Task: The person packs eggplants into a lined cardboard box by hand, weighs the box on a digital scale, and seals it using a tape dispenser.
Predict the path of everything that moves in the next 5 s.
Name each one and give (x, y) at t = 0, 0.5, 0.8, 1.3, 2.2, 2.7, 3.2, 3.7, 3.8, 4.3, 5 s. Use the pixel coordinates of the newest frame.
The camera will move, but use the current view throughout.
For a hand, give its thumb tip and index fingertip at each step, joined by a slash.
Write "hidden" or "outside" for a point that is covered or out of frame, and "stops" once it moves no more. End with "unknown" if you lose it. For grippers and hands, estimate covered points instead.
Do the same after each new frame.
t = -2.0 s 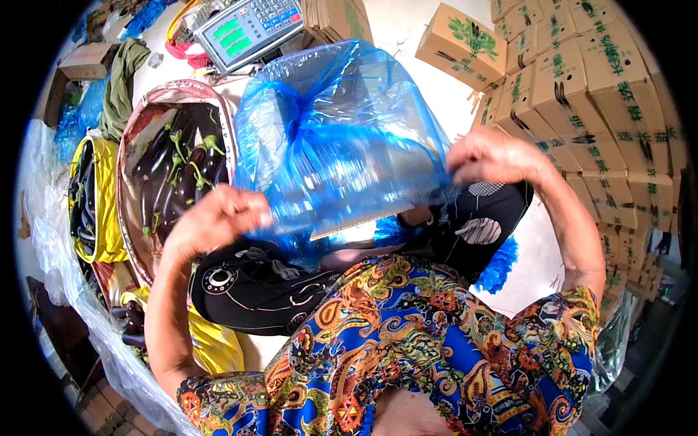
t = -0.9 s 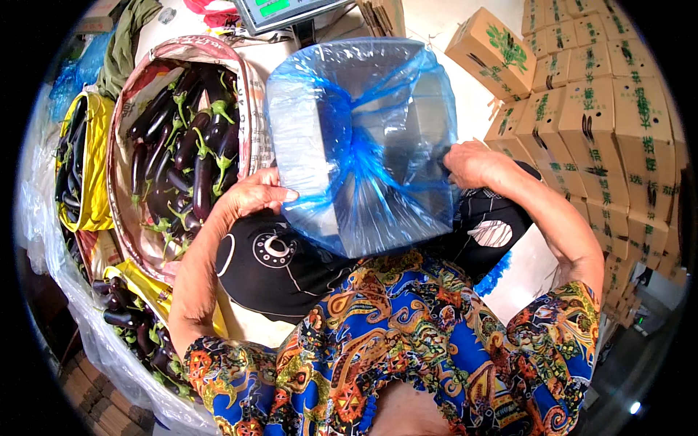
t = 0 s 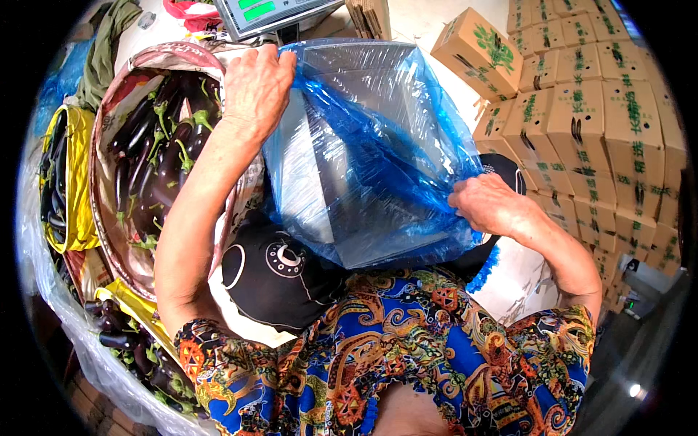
blue plastic liner bag: (371, 155) (379, 147) (379, 142) (388, 139) (380, 143) (345, 154) stops
dark purple eggplant: (186, 201) (186, 201) (189, 200) (165, 203) hidden hidden hidden hidden hidden hidden hidden
plump dark eggplant: (203, 160) (203, 160) (203, 160) (203, 160) (220, 151) (290, 73) hidden hidden hidden hidden hidden
large glossy eggplant: hidden (203, 200) (203, 200) (203, 200) (203, 200) (203, 200) (231, 186) (152, 152) (160, 120) (344, 131) (367, 117)
left hand: (278, 73)/(281, 68) (244, 201)/(251, 188) (198, 225)/(180, 216) (180, 223)/(174, 201) (214, 168)/(206, 163) (256, 176)/(243, 115) (231, 207)/(217, 186) (153, 202)/(134, 179) (174, 176)/(138, 136) (157, 160)/(162, 150) (215, 211)/(193, 219)
right hand: (469, 214)/(467, 208) (383, 183)/(383, 180) (362, 159)/(352, 155) (366, 175)/(357, 170) (383, 180)/(381, 178) (267, 71)/(273, 75) (340, 146)/(342, 143) (334, 125)/(334, 137) (315, 68)/(305, 60) (352, 94)/(348, 115) (363, 137)/(386, 114)

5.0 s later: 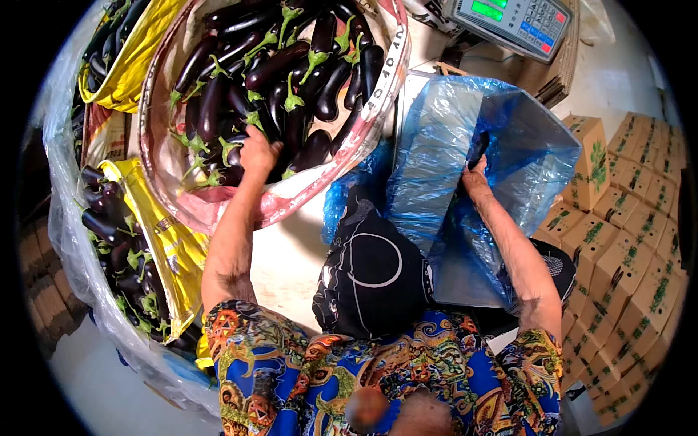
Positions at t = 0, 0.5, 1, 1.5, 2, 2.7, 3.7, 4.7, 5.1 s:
long dark eggplant: (265, 129) (270, 134) (474, 170) (470, 169) (483, 175) (492, 184) (497, 164) stops
dark eggplant with green stem: hidden hidden hidden hidden (354, 73) (356, 59) (460, 195) (457, 213) (441, 215)
dark eggplant with green stem: hidden hidden hidden hidden hidden hidden (330, 86) (337, 92) (315, 95)
left hand: (282, 142)/(254, 136) (255, 154)/(274, 134) (466, 187)/(503, 159) (439, 199)/(464, 192) (314, 100)/(317, 94) (353, 69)/(349, 71) (302, 102)/(307, 97) (341, 113)/(312, 112) (310, 117)/(319, 117)
right hand: (456, 161)/(481, 153) (486, 204)/(491, 193) (518, 216)/(522, 200) (480, 230)/(486, 222) (474, 211)/(466, 192) (477, 215)/(476, 203) (460, 185)/(460, 179) (424, 207)/(428, 184) (424, 201)/(434, 195)

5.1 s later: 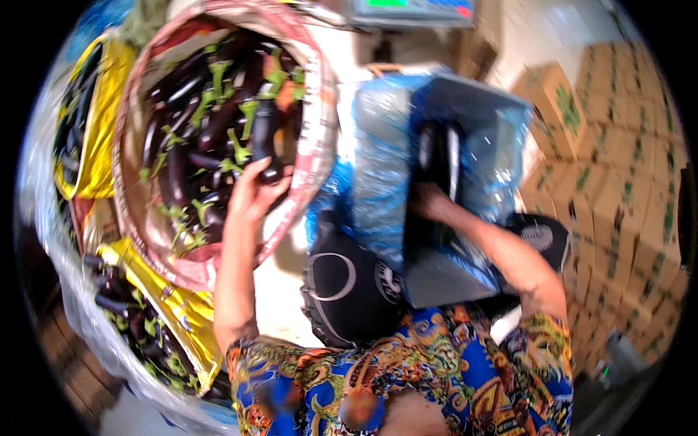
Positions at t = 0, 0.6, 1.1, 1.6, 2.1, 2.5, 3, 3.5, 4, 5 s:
dark eggplant with green stem: (265, 140) (478, 196) (422, 184) (441, 201) (432, 200) (424, 196) hidden hidden hidden hidden
glossy long-stemmed eggplant: hidden hidden (275, 180) (275, 180) (282, 135) (378, 145) (435, 180) (432, 153) (437, 148) (430, 154)
long purple eggplant: (255, 77) (255, 77) (255, 77) (255, 77) (255, 77) (255, 77) (255, 77) (255, 77) (261, 86) (487, 175)
left hand: (266, 161)/(276, 158) (408, 220)/(420, 171) (218, 173)/(219, 165) (290, 189)/(280, 176) (300, 146)/(299, 133) (319, 136)/(306, 81) (342, 162)/(348, 145) (296, 116)/(289, 112) (261, 107)/(251, 104) (338, 150)/(336, 122)
right hand: (399, 205)/(409, 195) (476, 171)/(471, 142) (411, 170)/(433, 146) (433, 187)/(449, 152) (431, 189)/(447, 146) (449, 157)/(449, 140) (426, 167)/(440, 131) (414, 178)/(429, 137) (415, 181)/(431, 141) (507, 164)/(484, 143)

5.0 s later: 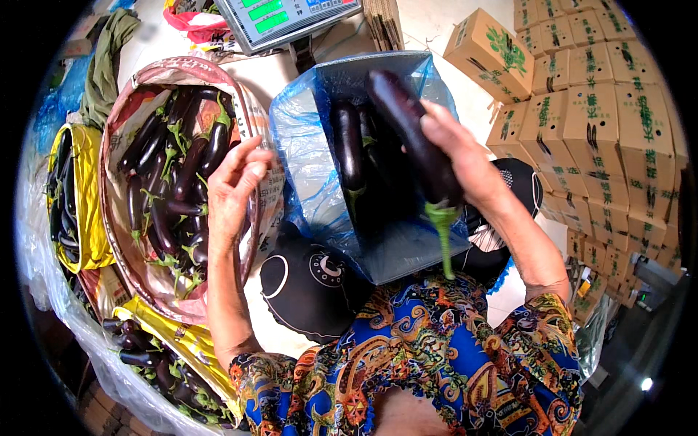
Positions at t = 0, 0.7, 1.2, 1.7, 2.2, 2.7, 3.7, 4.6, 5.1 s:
long purple eggplant: (414, 140) (382, 144) (382, 143) (372, 129) (363, 115) (372, 145) stops
plump purple eggplant: hidden (238, 159) (187, 174) (404, 181) (390, 154) (390, 153) (402, 166) (408, 157) hidden
thick dark eggplant: hidden hidden hidden hidden hidden hidden (224, 205) (201, 187) (385, 183)
left hand: (264, 167)/(259, 143) (245, 174)/(230, 168) (207, 179)/(188, 168) (378, 163)/(421, 145) (368, 167)/(384, 128) (365, 168)/(373, 139) (213, 218)/(215, 216) (207, 175)/(182, 175) (254, 123)/(270, 106)
right hand: (425, 120)/(404, 109) (378, 137)/(392, 113) (402, 180)/(403, 157) (408, 122)/(382, 140) (383, 177)/(406, 138) (403, 179)/(396, 145) (414, 184)/(405, 155) (417, 144)/(411, 125) (378, 190)/(377, 128)

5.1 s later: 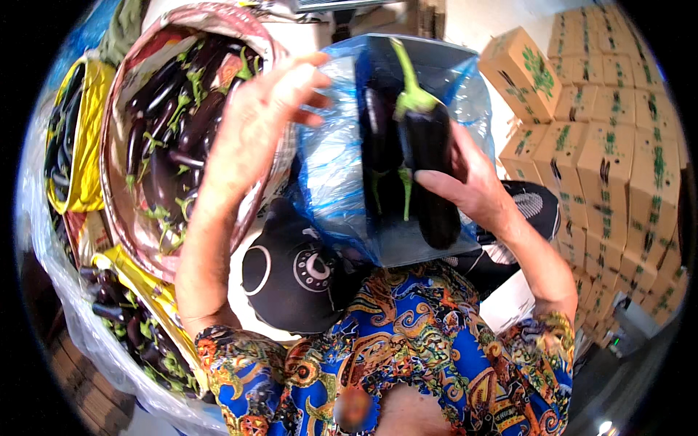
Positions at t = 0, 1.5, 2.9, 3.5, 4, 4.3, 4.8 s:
blue plastic liner bag: (390, 153) (390, 153) (390, 153) (391, 154) (411, 157) (406, 165) (411, 176)
thick dark eggplant: (430, 172) hidden (375, 176) (375, 176) (375, 176) hidden hidden
curved glossy eggplant: hidden (437, 108) (425, 122) (425, 122) (425, 122) hidden hidden
left hand: (313, 70)/(326, 61) (448, 100)/(441, 106) (289, 86)/(287, 77) (326, 68)/(318, 69) (353, 87)/(343, 87) (304, 82)/(290, 48) (323, 137)/(320, 142)
right hand: (419, 178)/(425, 116) (456, 149)/(436, 88) (476, 84)/(490, 69) (455, 79)/(453, 69) (485, 140)/(488, 129) (484, 160)/(494, 130) (459, 210)/(460, 197)

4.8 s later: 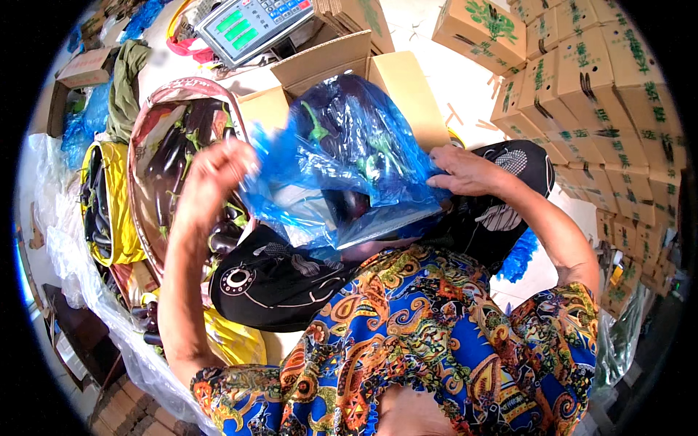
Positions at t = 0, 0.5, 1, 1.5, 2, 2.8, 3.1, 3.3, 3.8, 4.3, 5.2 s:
blue plastic liner bag: (344, 169) (364, 167) (378, 171) (373, 158) (361, 143) (361, 133) (349, 136) (348, 134) (344, 138) (345, 140) (351, 146)
left hand: (254, 165)/(255, 169) (318, 254)/(324, 228) (308, 225)/(317, 203) (366, 154)/(341, 154) (356, 129)/(357, 133) (324, 151)/(333, 139) (343, 182)/(343, 181) (372, 184)/(374, 178) (339, 152)/(332, 140) (361, 206)/(364, 200) (328, 110)/(331, 95)
right hand: (432, 186)/(434, 173) (428, 210)/(432, 188) (444, 168)/(433, 169) (426, 201)/(430, 188) (397, 185)/(386, 133) (419, 156)/(418, 129) (368, 131)/(373, 134) (336, 132)/(341, 131) (365, 171)/(368, 185) (366, 166)/(369, 170) (360, 150)/(354, 146)

